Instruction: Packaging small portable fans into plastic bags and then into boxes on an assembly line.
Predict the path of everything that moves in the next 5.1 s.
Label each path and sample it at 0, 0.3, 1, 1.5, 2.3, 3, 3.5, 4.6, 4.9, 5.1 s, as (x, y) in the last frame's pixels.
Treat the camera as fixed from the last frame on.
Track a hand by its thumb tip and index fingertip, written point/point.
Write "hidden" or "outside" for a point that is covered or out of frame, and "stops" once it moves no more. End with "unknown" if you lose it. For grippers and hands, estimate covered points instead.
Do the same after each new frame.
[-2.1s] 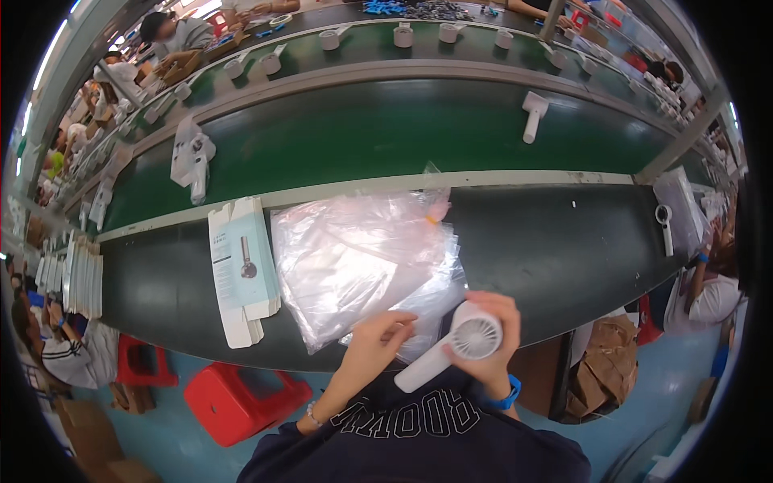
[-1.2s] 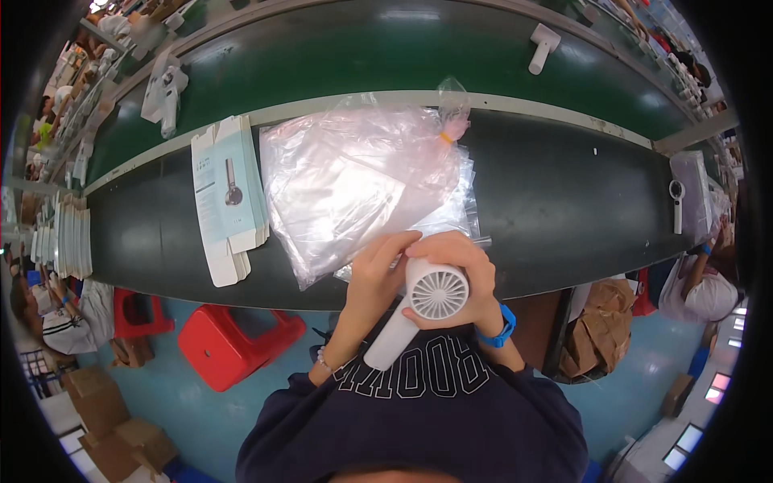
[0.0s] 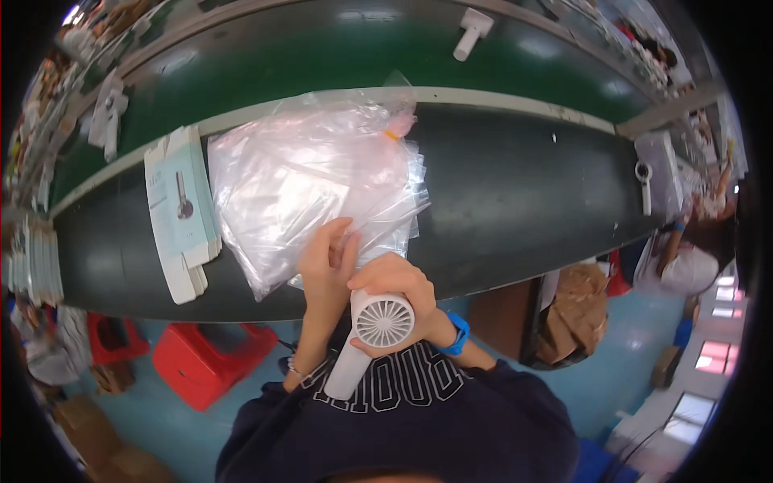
white handheld fan: (371, 337) (408, 326) (433, 306) (433, 306) (482, 305) (482, 265) (501, 240) (255, 6) (271, 32) (277, 29)
clear plastic bag: hidden (381, 273) (404, 249) (426, 232) (446, 240) (455, 224) (464, 211) (252, 5) (269, 35) (275, 31)
left hand: (355, 236)/(344, 221) (356, 236)/(356, 219) (401, 290)/(402, 252) (381, 269)/(373, 235) (411, 265)/(421, 252) (475, 285)/(510, 249) (483, 289)/(519, 245) (400, 287)/(407, 256) (399, 294)/(402, 253) (391, 299)/(396, 261)
right hand: (353, 341)/(367, 292) (388, 329)/(417, 274) (430, 295)/(437, 243) (421, 298)/(443, 248) (494, 285)/(540, 236) (509, 277)/(527, 238) (479, 259)/(532, 219) outside (296, 5)/(309, 3) outside

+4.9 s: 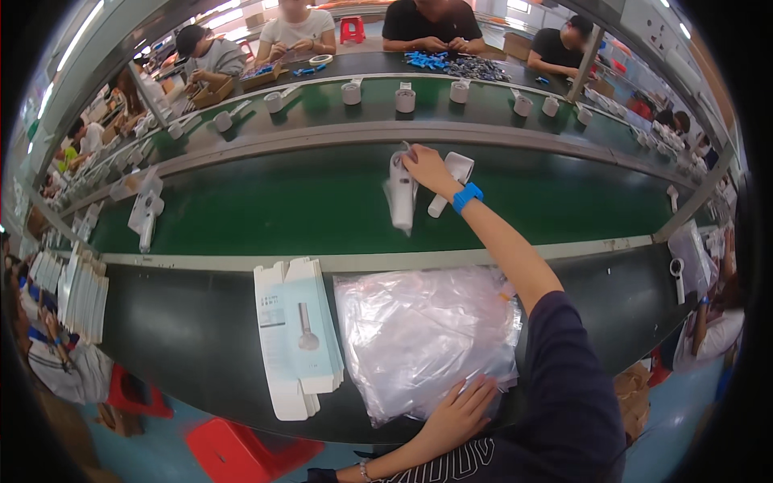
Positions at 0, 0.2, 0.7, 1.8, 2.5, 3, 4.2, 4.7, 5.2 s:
white handheld fan: (402, 190) (357, 237) stops
white handheld fan: (453, 176) (453, 176) (428, 178) (565, 337) (552, 349) (548, 360) (553, 369) (552, 359) (557, 340)
clear plastic bag: (401, 192) (361, 239) stops
clear plastic bag: hidden hidden hidden hidden hidden hidden (503, 365) (501, 370) (528, 345)
left hand: (487, 419)/(494, 386) (482, 424)/(490, 393) (462, 391)/(473, 374) (475, 390)/(474, 377) (466, 389)/(473, 380) (466, 385)/(470, 368) (481, 383)/(492, 365) (478, 380)/(494, 358) (540, 377)/(560, 352)
right hand: (400, 153)/(408, 151) (422, 149)/(428, 143) (428, 173)/(445, 145) (572, 330)/(602, 298) (561, 342)/(587, 309) (551, 354)/(589, 323) (562, 360)/(601, 339) (563, 357)/(607, 349) (568, 345)/(600, 328)

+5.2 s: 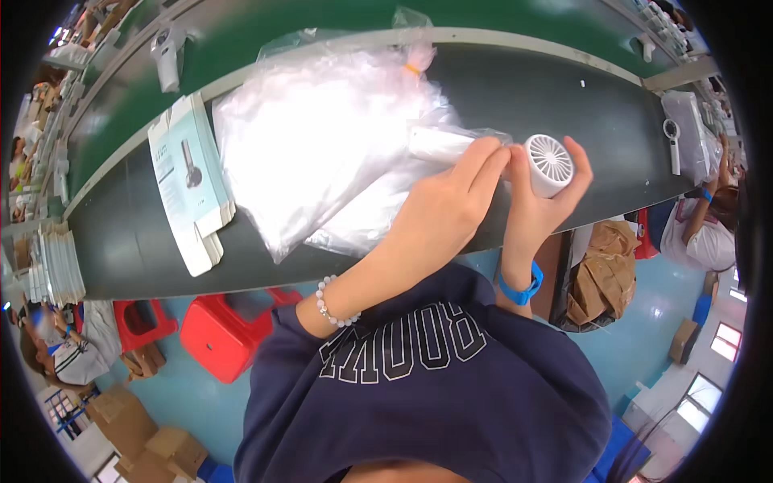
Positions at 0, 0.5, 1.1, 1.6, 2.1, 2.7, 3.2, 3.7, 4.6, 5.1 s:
white handheld fan: (513, 157) (497, 156) (500, 136) (502, 137) (500, 134) (489, 119) (481, 124) (496, 109) outside outside
clear plastic bag: (449, 144) (452, 119) (468, 102) (482, 114) (480, 115) (476, 111) (474, 118) (479, 104) outside outside
left hand: (477, 194)/(500, 156) (472, 174)/(495, 127) (468, 167)/(499, 129) (481, 177)/(516, 143) (472, 188)/(509, 151) (473, 182)/(501, 147) (470, 173)/(455, 90) (463, 204)/(484, 172) (403, 243)/(419, 214) (398, 236)/(404, 221)
right hand: (515, 151)/(565, 138) (516, 186)/(525, 145) (513, 174)/(534, 145) (498, 190)/(523, 161) (490, 183)/(519, 160) (485, 173)/(512, 150) (474, 173)/(499, 147) (476, 137)/(514, 77) outside unknown

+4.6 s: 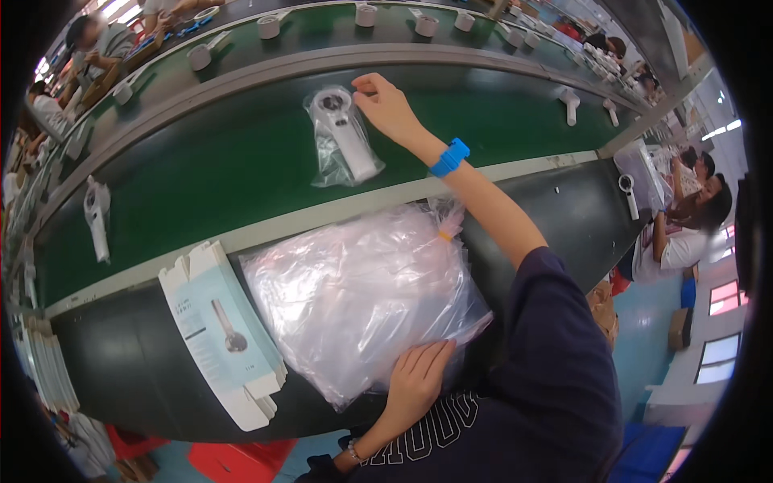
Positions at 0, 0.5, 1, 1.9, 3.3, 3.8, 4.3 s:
left hand: (440, 367)/(453, 344) (436, 364)/(444, 353) (421, 363)/(426, 359) (414, 361)/(418, 372) (424, 359)/(429, 354) (425, 356)/(430, 343) (431, 349)/(427, 339)
right hand: (355, 91)/(354, 86) (691, 401)/(686, 419) (710, 342)/(696, 360) (540, 143)/(540, 134) unknown

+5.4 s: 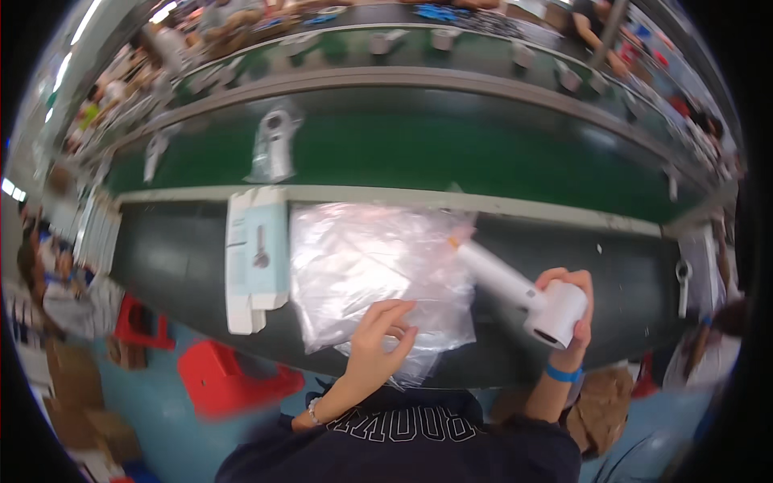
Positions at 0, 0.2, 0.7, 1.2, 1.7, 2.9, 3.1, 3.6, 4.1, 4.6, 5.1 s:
white handheld fan: (531, 297) (523, 354) (520, 358) (489, 349) (477, 341) (465, 316) (464, 316) (463, 316) (457, 333) (467, 304) (423, 137)
clear plastic bag: hidden (429, 334) (455, 320) (452, 323) (462, 313) (459, 294) (459, 295) (461, 299) (459, 322) (465, 302) (439, 139)
left hand: (413, 332)/(417, 305) (421, 339)/(426, 307) (451, 364)/(469, 334) (455, 384)/(470, 338) (442, 372)/(448, 328) (453, 357)/(457, 352) (454, 357)/(458, 352) (457, 344)/(457, 339) (440, 328)/(441, 328) (436, 361)/(442, 348) (413, 367)/(421, 351)
right hand: (581, 325)/(559, 276) (574, 359)/(544, 318) (538, 376)/(529, 334) (482, 366)/(498, 332) (455, 360)/(481, 333) (446, 354)/(473, 318) (446, 354)/(476, 317) (448, 349)/(473, 316) (459, 350)/(482, 338) (468, 315)/(490, 288) (487, 107)/(476, 92)

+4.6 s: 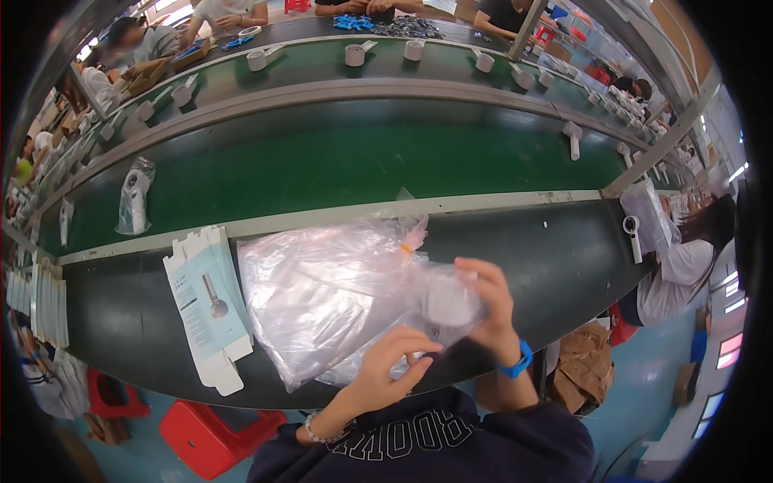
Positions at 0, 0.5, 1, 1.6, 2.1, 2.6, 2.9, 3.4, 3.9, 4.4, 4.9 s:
white handheld fan: (447, 301) (382, 141) (346, 151) (321, 151) stops
white handheld fan: (572, 138) (572, 138) (572, 138) (572, 138) (553, 134) (543, 132) (547, 188) (492, 256) (484, 256) (494, 273) (493, 302)
clear plastic bag: (440, 301) (393, 144) (347, 157) (303, 160) stops
clear plastic bag: hidden hidden hidden hidden hidden hidden hidden (416, 332) (417, 331) (419, 328) (427, 312)
left hand: (429, 364)/(431, 350) (402, 379)/(405, 361) (394, 378)/(395, 367) (382, 377)/(390, 366) (378, 376)/(386, 369) (383, 375)/(383, 379) (386, 367)/(395, 360) (386, 330)/(390, 323) (395, 337)/(388, 339) (392, 340)/(397, 329) (443, 346)/(450, 315)
right hand: (444, 313)/(462, 280) (429, 109)/(414, 96) (358, 114)/(356, 115) (504, 134)/(512, 124) (548, 149)/(561, 156) (558, 122)/(557, 129) (556, 149)/(539, 159) (475, 200)/(466, 210) (492, 276)/(503, 239) (527, 287)/(516, 263) (518, 312)/(524, 269)

